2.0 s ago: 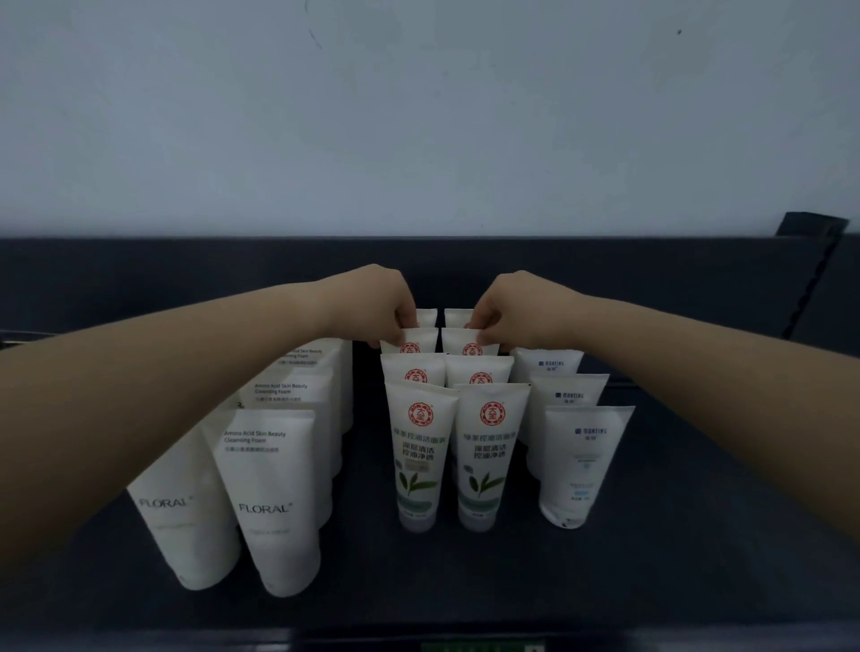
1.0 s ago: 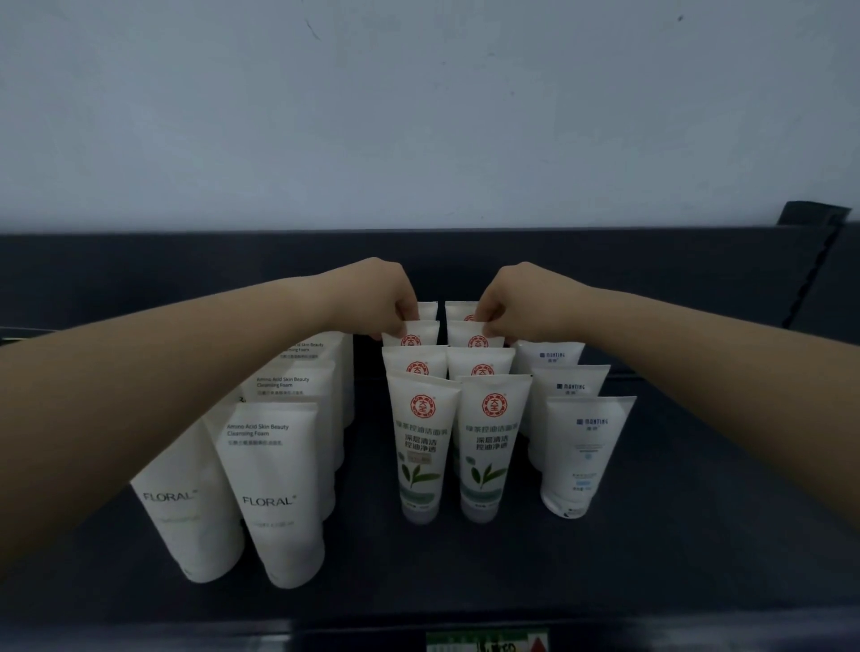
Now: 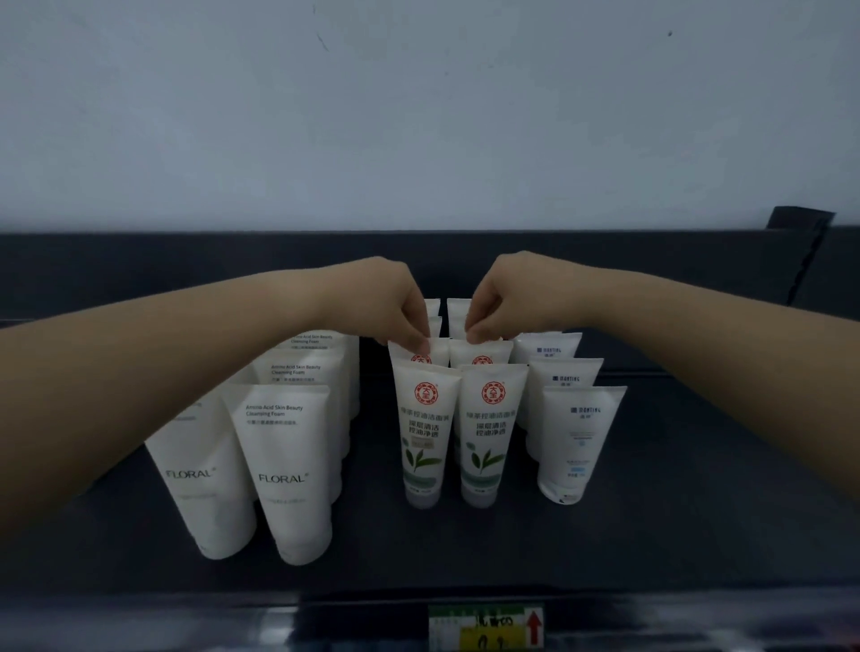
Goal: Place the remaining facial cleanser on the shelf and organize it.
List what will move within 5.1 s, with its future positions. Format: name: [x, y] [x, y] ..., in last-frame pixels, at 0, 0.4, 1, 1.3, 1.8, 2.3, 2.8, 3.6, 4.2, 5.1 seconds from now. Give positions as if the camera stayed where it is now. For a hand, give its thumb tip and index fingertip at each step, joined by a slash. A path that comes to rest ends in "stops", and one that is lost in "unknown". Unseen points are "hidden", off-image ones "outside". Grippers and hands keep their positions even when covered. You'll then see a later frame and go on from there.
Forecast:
left hand: [434, 348]/[430, 345] [415, 350]/[422, 352] [412, 350]/[417, 355] [410, 349]/[419, 352] [410, 349]/[414, 348] [443, 316]/[449, 321] [439, 395]/[439, 379] [427, 395]/[420, 385] [427, 397]/[424, 389] [429, 391]/[422, 382]
right hand: [464, 334]/[464, 336] [470, 351]/[468, 350] [472, 348]/[473, 345] [471, 349]/[471, 345] [473, 350]/[468, 344] [487, 313]/[485, 322] [472, 375]/[471, 372] [476, 377]/[475, 382] stops

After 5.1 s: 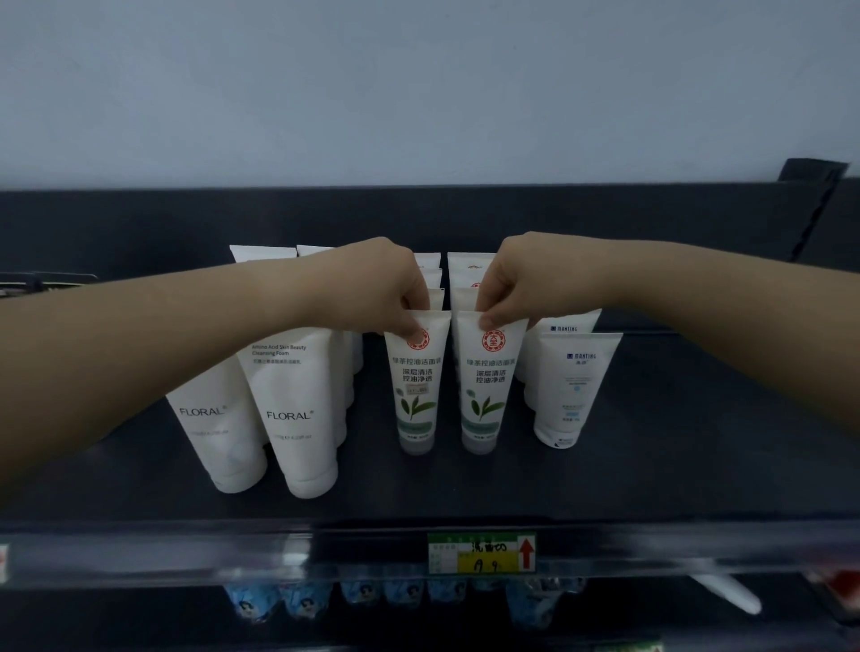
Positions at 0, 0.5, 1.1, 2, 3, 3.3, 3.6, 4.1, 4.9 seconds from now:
green tea cleanser tube: [486, 379] [486, 380] [506, 394] stops
left hand: [429, 336]/[422, 329] [430, 336]/[421, 327] [431, 330]/[435, 317] [398, 358]/[422, 338] [58, 507]/[126, 438] [8, 501]/[75, 433] [26, 380]/[82, 335] [183, 228]/[214, 212] [262, 246]/[281, 249]
right hand: [475, 322]/[473, 326] [472, 323]/[472, 326] [458, 316]/[449, 308] [465, 371]/[432, 328] [235, 496]/[234, 408] [163, 508]/[179, 417] [180, 386]/[190, 326] [281, 230]/[281, 208] [330, 256]/[322, 249]

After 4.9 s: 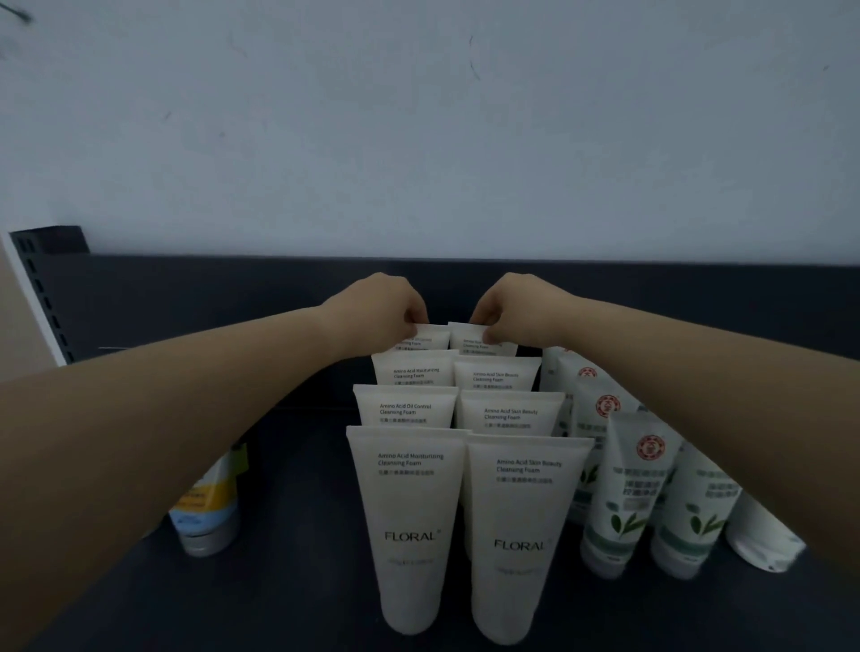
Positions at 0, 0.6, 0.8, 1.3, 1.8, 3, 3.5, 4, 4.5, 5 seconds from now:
white Floral cleanser tube: [407, 407] [407, 407] [407, 407] [407, 407] [407, 407] [407, 407] [407, 407] [407, 407] [426, 405] [423, 405]
white Floral cleanser tube: [511, 413] [511, 413] [511, 413] [511, 413] [511, 413] [511, 413] [511, 413] [511, 413] [492, 410] [496, 414]
white Floral cleanser tube: [414, 368] [414, 368] [414, 368] [414, 368] [420, 370] [428, 366] [426, 368] [433, 373] stops
left hand: [414, 323]/[426, 325] [405, 317]/[420, 323] [404, 317]/[422, 326] [408, 322]/[422, 327] [428, 361]/[425, 348] [414, 363]/[424, 335] [411, 366]/[421, 342] [415, 353]/[430, 327] [409, 413]/[414, 396] [402, 405]/[379, 403]
right hand: [485, 335]/[469, 325] [486, 331]/[470, 324] [489, 331]/[472, 324] [486, 336]/[469, 321] [472, 359]/[475, 358] [492, 367]/[491, 355] [489, 365]/[479, 347] [492, 336]/[481, 319] [490, 411]/[486, 398] [500, 415]/[543, 418]

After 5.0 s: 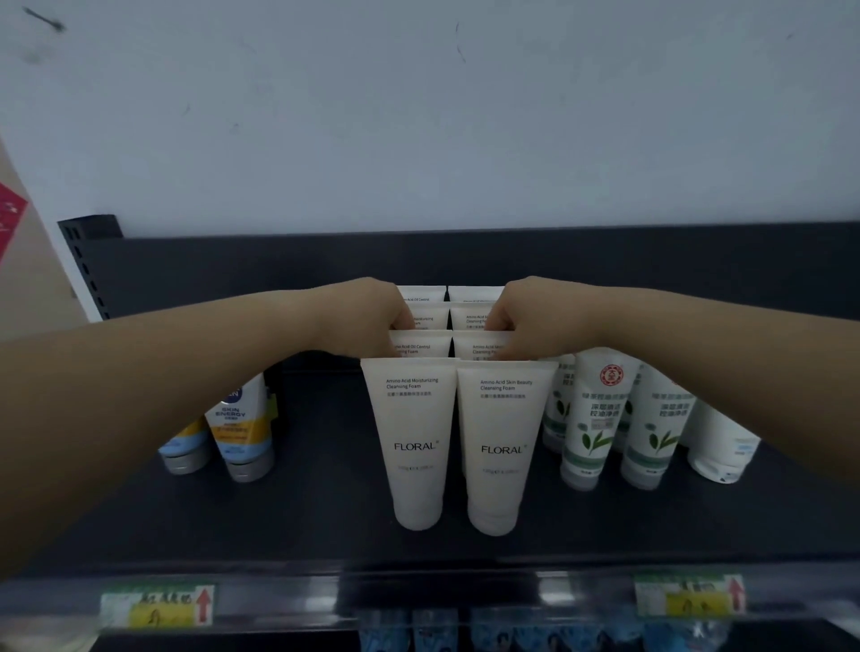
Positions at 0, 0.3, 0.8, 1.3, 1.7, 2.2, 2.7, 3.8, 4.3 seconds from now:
white Floral cleanser tube: [414, 444] [414, 444] [414, 444] [414, 444] [414, 444] [415, 442] [417, 440] [415, 426] [414, 425]
white Floral cleanser tube: [501, 448] [501, 448] [501, 448] [501, 448] [501, 448] [500, 446] [499, 444] [495, 426] [494, 423]
left hand: [405, 351]/[387, 351] [410, 353]/[393, 354] [407, 351]/[390, 348] [408, 353]/[398, 347] [398, 323]/[412, 298] [424, 400]/[426, 362] [417, 406]/[426, 374] [413, 389]/[420, 354] [414, 386]/[424, 349]
right hand: [487, 355]/[521, 352] [483, 356]/[511, 354] [482, 354]/[507, 349] [483, 358]/[504, 350] [489, 311]/[480, 297] [480, 391]/[477, 366] [491, 415]/[489, 392] [488, 392]/[483, 368] [486, 388]/[480, 366]

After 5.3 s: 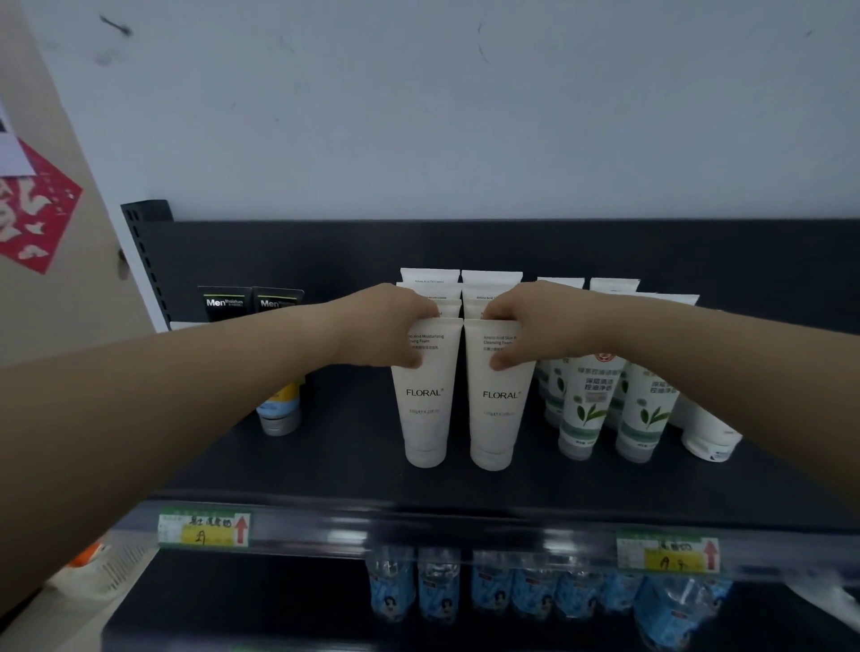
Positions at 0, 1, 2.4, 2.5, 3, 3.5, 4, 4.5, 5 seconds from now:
white Floral cleanser tube: [425, 391] [422, 416] stops
white Floral cleanser tube: [499, 394] [454, 442] stops
black men's cleanser tube: [227, 302] hidden [217, 305] [213, 305] [211, 306] [211, 307] [204, 305] [201, 306] [192, 307]
black men's cleanser tube: [278, 298] hidden [253, 307] [254, 307] [254, 308] [255, 309] [249, 307] [255, 309] [256, 309]
left hand: [422, 353]/[426, 328] [307, 277]/[316, 254] [209, 282]/[244, 270] [210, 279]/[244, 271] [217, 285]/[253, 282] [218, 287]/[256, 281] [215, 286]/[252, 277] [211, 290]/[246, 283] [207, 287]/[244, 284]
right hand: [485, 360]/[485, 340] [354, 256]/[356, 238] [274, 291]/[256, 280] [275, 293]/[257, 284] [285, 291]/[255, 282] [294, 289]/[258, 282] [280, 292]/[264, 271] [289, 292]/[283, 287] [297, 290]/[288, 289]

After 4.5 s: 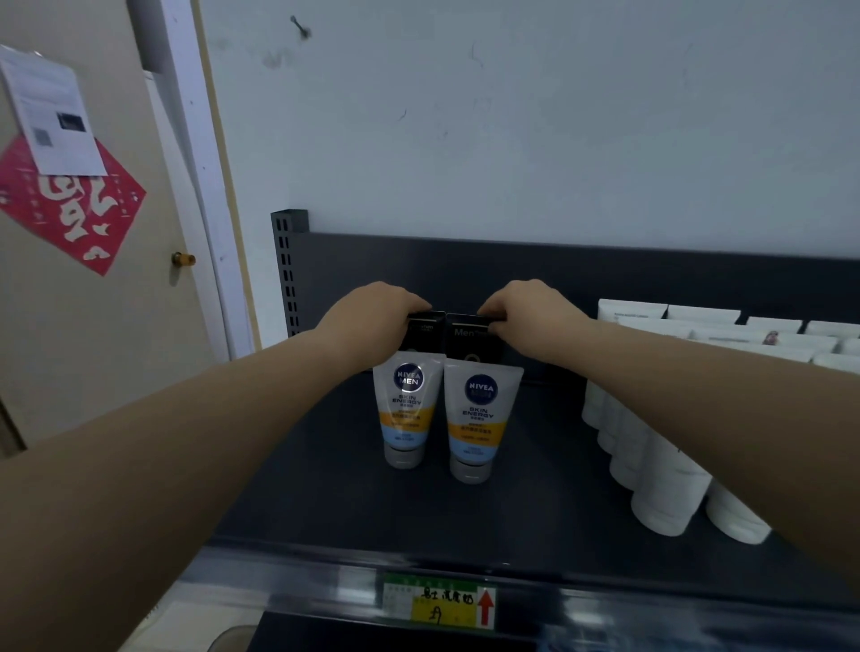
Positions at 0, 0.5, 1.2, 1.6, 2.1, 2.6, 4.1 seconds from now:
left hand: [403, 313]/[433, 306] [401, 310]/[432, 308] [402, 311]/[435, 305] [397, 315]/[430, 312] [419, 305]/[444, 296] [393, 362]/[434, 353] [403, 367]/[425, 356]
right hand: [492, 321]/[473, 313] [497, 318]/[477, 315] [500, 318]/[478, 314] [494, 322]/[482, 310] [467, 291]/[458, 279] [471, 372]/[457, 362] [473, 376]/[462, 362]

